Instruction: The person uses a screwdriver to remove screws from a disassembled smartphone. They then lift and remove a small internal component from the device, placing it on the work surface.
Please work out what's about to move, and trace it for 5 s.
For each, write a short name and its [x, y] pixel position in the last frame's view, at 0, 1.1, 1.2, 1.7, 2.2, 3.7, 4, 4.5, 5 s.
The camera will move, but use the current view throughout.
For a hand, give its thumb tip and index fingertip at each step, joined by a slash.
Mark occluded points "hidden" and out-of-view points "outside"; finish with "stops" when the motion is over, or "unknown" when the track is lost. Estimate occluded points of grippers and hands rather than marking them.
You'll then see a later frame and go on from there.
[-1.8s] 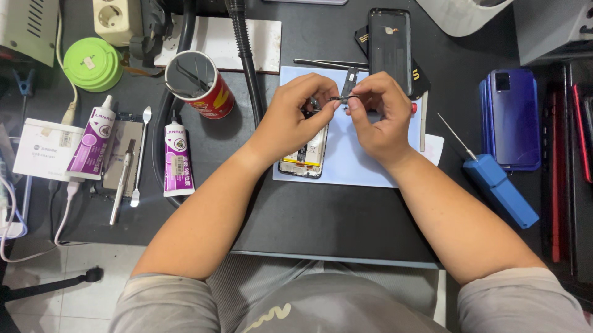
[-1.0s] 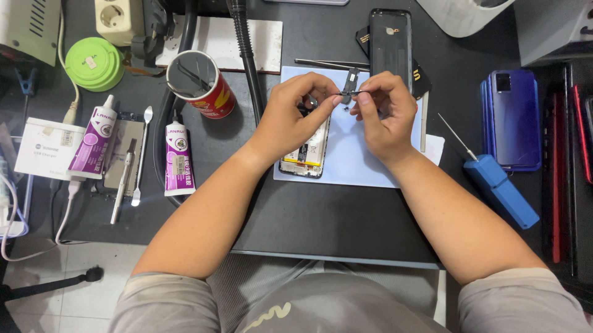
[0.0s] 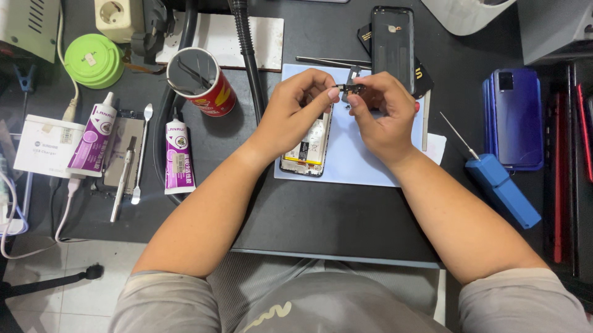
left hand: [336, 94]/[335, 94] [339, 99]/[337, 93] [338, 101]/[336, 94] [335, 97]/[336, 87] [337, 101]/[336, 90] [341, 104]/[337, 95] stops
right hand: [349, 99]/[357, 84] [341, 104]/[350, 88] [340, 104]/[348, 88] [341, 104]/[349, 89] [344, 102]/[353, 90] [354, 94]/[356, 83] [354, 94]/[357, 86] [355, 95]/[366, 85] [355, 96]/[370, 87]

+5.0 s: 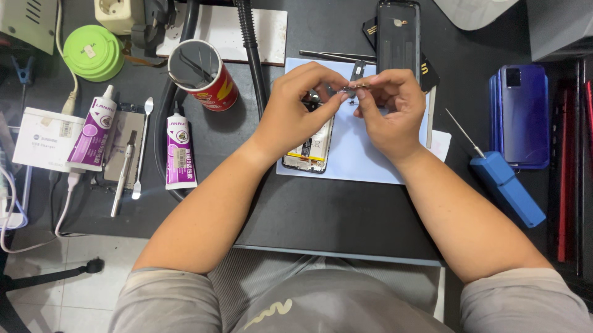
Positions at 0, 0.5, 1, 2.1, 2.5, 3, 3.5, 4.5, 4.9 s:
small black circuit board: [354, 88] [352, 89] [352, 89] [360, 90] [356, 86] [357, 87] [346, 90] [344, 90] [341, 92]
right hand: [358, 91]/[374, 82] [357, 94]/[372, 86] [356, 95]/[370, 85] [352, 97]/[364, 83] [361, 91]/[370, 78] [365, 88]/[367, 85] [352, 94]/[354, 93] [351, 96]/[355, 89] [345, 100]/[352, 93]

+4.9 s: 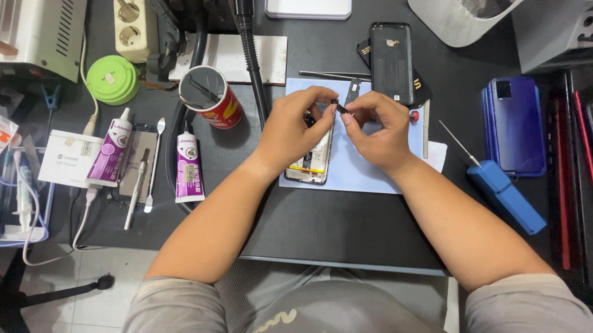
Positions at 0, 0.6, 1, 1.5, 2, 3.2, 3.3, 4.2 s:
small black circuit board: [340, 107] [340, 108] [342, 107] [347, 105] [350, 105] [350, 105] [351, 104] [395, 80]
right hand: [344, 115]/[351, 108] [344, 115]/[351, 109] [347, 113]/[353, 108] [353, 107]/[357, 104] [359, 106]/[364, 100] [356, 107]/[360, 103] [356, 107]/[360, 102] [406, 77]/[404, 74]

